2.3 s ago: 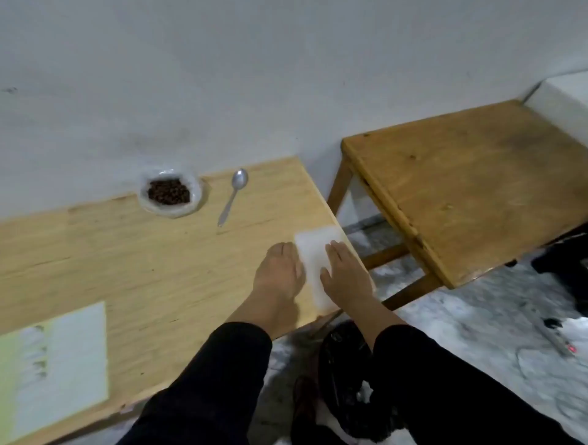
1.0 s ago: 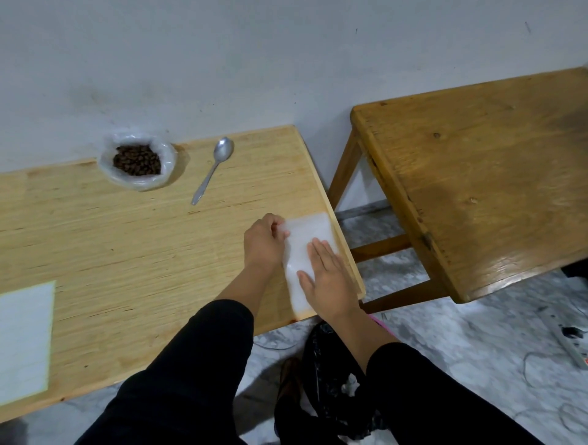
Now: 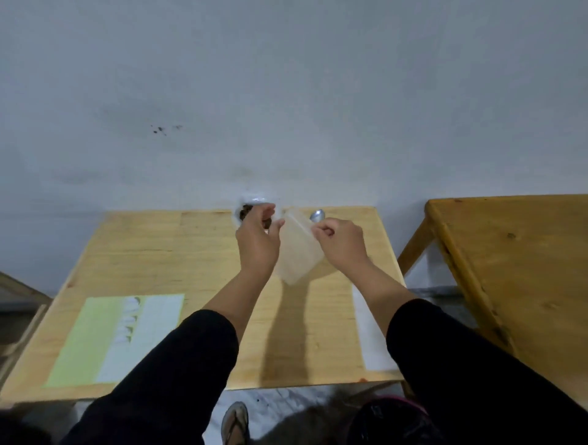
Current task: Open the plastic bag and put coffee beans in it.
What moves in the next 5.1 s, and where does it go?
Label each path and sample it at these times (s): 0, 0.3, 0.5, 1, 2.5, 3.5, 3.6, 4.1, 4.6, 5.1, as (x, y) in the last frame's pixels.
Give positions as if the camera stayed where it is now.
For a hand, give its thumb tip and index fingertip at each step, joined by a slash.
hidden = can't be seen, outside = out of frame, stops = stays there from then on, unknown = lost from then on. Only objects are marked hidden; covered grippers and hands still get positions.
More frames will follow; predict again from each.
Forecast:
translucent plastic zip bag: (299, 246) (242, 213) (223, 203) (226, 205) (221, 235) (224, 238) (224, 239) (226, 235) (227, 233) (234, 228)
metal spoon: (317, 217) (317, 217) (317, 217) (317, 217) (317, 217) (294, 224) (290, 221) (266, 202) (271, 216) (273, 203)
left hand: (280, 221)/(276, 209) (236, 221)/(232, 207) (213, 208)/(210, 191) (209, 202)/(214, 194) (224, 247)/(208, 207) (234, 240)/(211, 211) (233, 240)/(210, 211) (235, 236)/(210, 210) (236, 230)/(210, 207) (244, 228)/(218, 202)
right hand: (316, 230)/(313, 234) (237, 209)/(234, 213) (218, 198)/(216, 200) (221, 202)/(215, 192) (235, 220)/(227, 216) (294, 237)/(298, 235) (294, 233)/(294, 228) (269, 202)/(269, 207) (282, 213)/(275, 214) (291, 194)/(278, 199)

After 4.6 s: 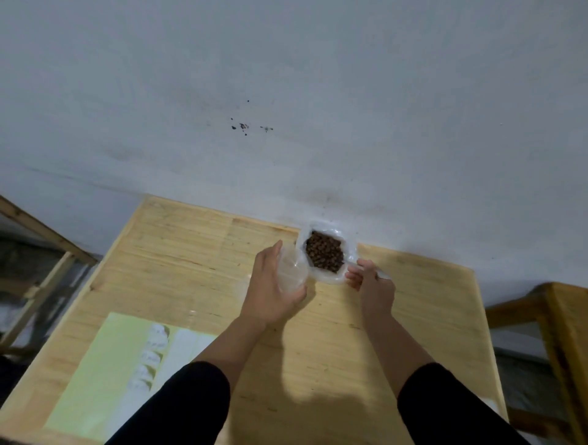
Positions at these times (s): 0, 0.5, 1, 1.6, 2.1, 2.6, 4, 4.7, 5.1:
translucent plastic zip bag: (289, 272) (301, 266) (300, 264) (303, 260) (301, 262) (300, 265) (317, 289) (299, 312) (242, 334)
metal spoon: (351, 264) (362, 256) (355, 261) (356, 248) (349, 266) (356, 259) (389, 286) (386, 279) (386, 279)
left hand: (308, 281)/(279, 238) (318, 280)/(289, 234) (318, 276)/(285, 231) (320, 274)/(288, 229) (321, 275)/(288, 228) (319, 280)/(285, 233) (335, 304)/(304, 251) (324, 331)/(291, 245) (237, 277)/(239, 254)
right hand: (366, 265)/(356, 263) (391, 251)/(372, 254) (377, 254)/(360, 258) (389, 243)/(367, 247) (367, 263)/(354, 265) (385, 256)/(367, 258) (391, 307)/(391, 310) (321, 281)/(312, 287) (285, 293)/(288, 274)

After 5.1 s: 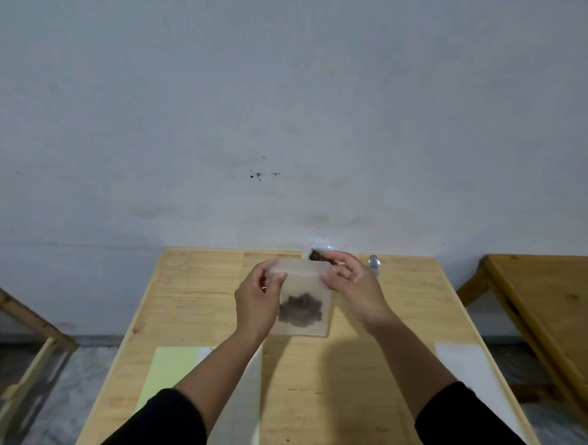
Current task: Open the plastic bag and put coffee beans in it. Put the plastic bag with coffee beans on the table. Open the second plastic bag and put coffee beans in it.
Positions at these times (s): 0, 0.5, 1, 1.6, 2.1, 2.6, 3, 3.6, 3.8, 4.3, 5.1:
translucent plastic zip bag: (301, 299) (303, 320) (308, 329) (302, 369) (298, 392) (311, 388) stops
left hand: (282, 271)/(278, 257) (287, 280)/(294, 272) (297, 288)/(303, 285) (288, 326)/(288, 317) (290, 370)/(288, 347) (308, 364)/(305, 337) (377, 370)/(377, 352) (446, 367)/(437, 344) (446, 353)/(429, 333) (446, 352)/(444, 340) (442, 333)/(454, 340)
right hand: (320, 270)/(320, 256) (324, 282)/(322, 277) (310, 288)/(309, 284) (315, 350)/(312, 346) (311, 369)/(311, 365) (322, 389)/(330, 368) (423, 361)/(438, 335) (474, 399)/(480, 377) (467, 418)/(479, 390) (469, 405)/(476, 383) (478, 352)/(490, 327)

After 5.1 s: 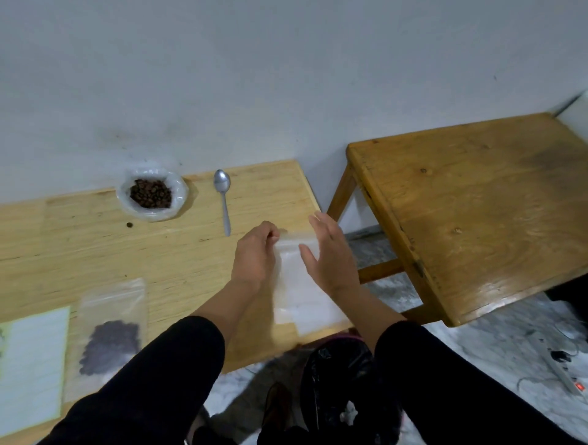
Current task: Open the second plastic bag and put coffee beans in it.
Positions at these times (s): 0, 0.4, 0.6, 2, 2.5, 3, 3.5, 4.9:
translucent plastic zip bag: (294, 277) (214, 214) (147, 184) (65, 203) (68, 192) (42, 213) (90, 219) (63, 212)
metal spoon: (224, 198) (224, 198) (224, 198) (224, 198) (224, 198) (224, 198) (224, 198) (146, 173)
left hand: (267, 237)/(276, 242) (193, 174)/(192, 161) (155, 179)/(150, 161) (68, 189)/(83, 181) (59, 172)/(65, 163) (97, 243)/(58, 158) (120, 240)/(87, 189) (101, 222)/(52, 187)
right hand: (301, 247)/(312, 220) (235, 181)/(230, 185) (164, 168)/(164, 175) (85, 189)/(73, 183) (111, 175)/(84, 168) (86, 203)/(45, 196) (146, 198)/(133, 196) (122, 191)/(140, 183)

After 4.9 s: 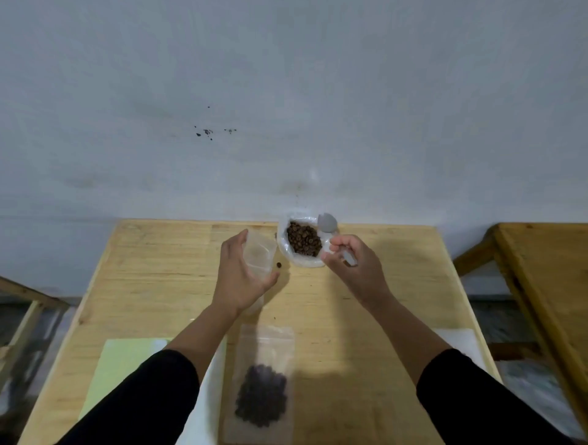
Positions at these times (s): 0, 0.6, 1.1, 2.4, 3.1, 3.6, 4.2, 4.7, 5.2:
translucent plastic zip bag: (259, 258) (268, 252) (275, 246) (283, 244) (281, 243) (282, 247) (291, 253) (327, 272) (363, 279)
metal spoon: (337, 238) (326, 243) (333, 232) (319, 225) (328, 242) (315, 241) (361, 261) (366, 257) (364, 249)
left hand: (280, 271)/(246, 228) (291, 270)/(258, 230) (294, 263)/(263, 225) (302, 263)/(271, 222) (300, 263)/(268, 223) (300, 262)/(273, 221) (308, 271)/(280, 225) (332, 288)/(301, 243) (372, 292)/(325, 241)
right hand: (320, 255)/(328, 246) (335, 241)/(326, 241) (353, 229)/(340, 229) (341, 214)/(328, 218) (342, 241)/(333, 241) (331, 238)/(327, 235) (360, 278)/(363, 273) (369, 270)/(371, 271) (352, 264)/(347, 266)

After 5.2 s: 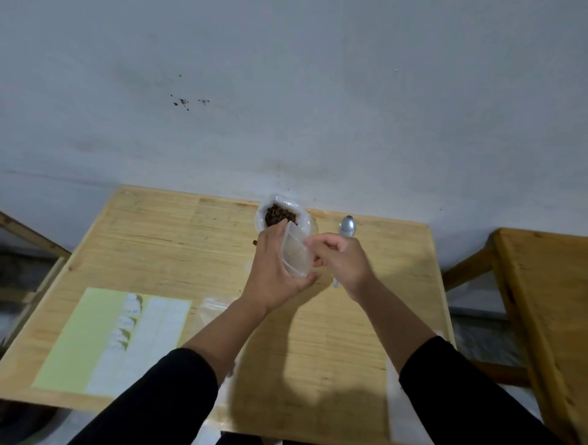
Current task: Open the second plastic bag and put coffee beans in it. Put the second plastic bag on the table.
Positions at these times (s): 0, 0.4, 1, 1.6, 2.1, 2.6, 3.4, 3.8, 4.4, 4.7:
translucent plastic zip bag: (296, 251) (262, 283) (194, 328) (175, 317) (171, 327) (200, 359) (208, 354) stops
left hand: (325, 274)/(287, 219) (280, 273)/(260, 219) (185, 269)/(176, 251) (175, 269)/(177, 268) (180, 271)/(176, 274) (193, 334)/(197, 307) (219, 311)/(225, 274) (325, 329)/(332, 289) (391, 365)/(389, 340) (395, 337)/(390, 310)
right hand: (309, 244)/(304, 245) (283, 242)/(280, 247) (234, 276)/(235, 270) (209, 277)/(206, 273) (188, 290)/(187, 284) (220, 342)/(219, 338) (238, 340)/(256, 318) (354, 362)/(373, 336) (403, 420)/(420, 386) (414, 399)/(430, 369)

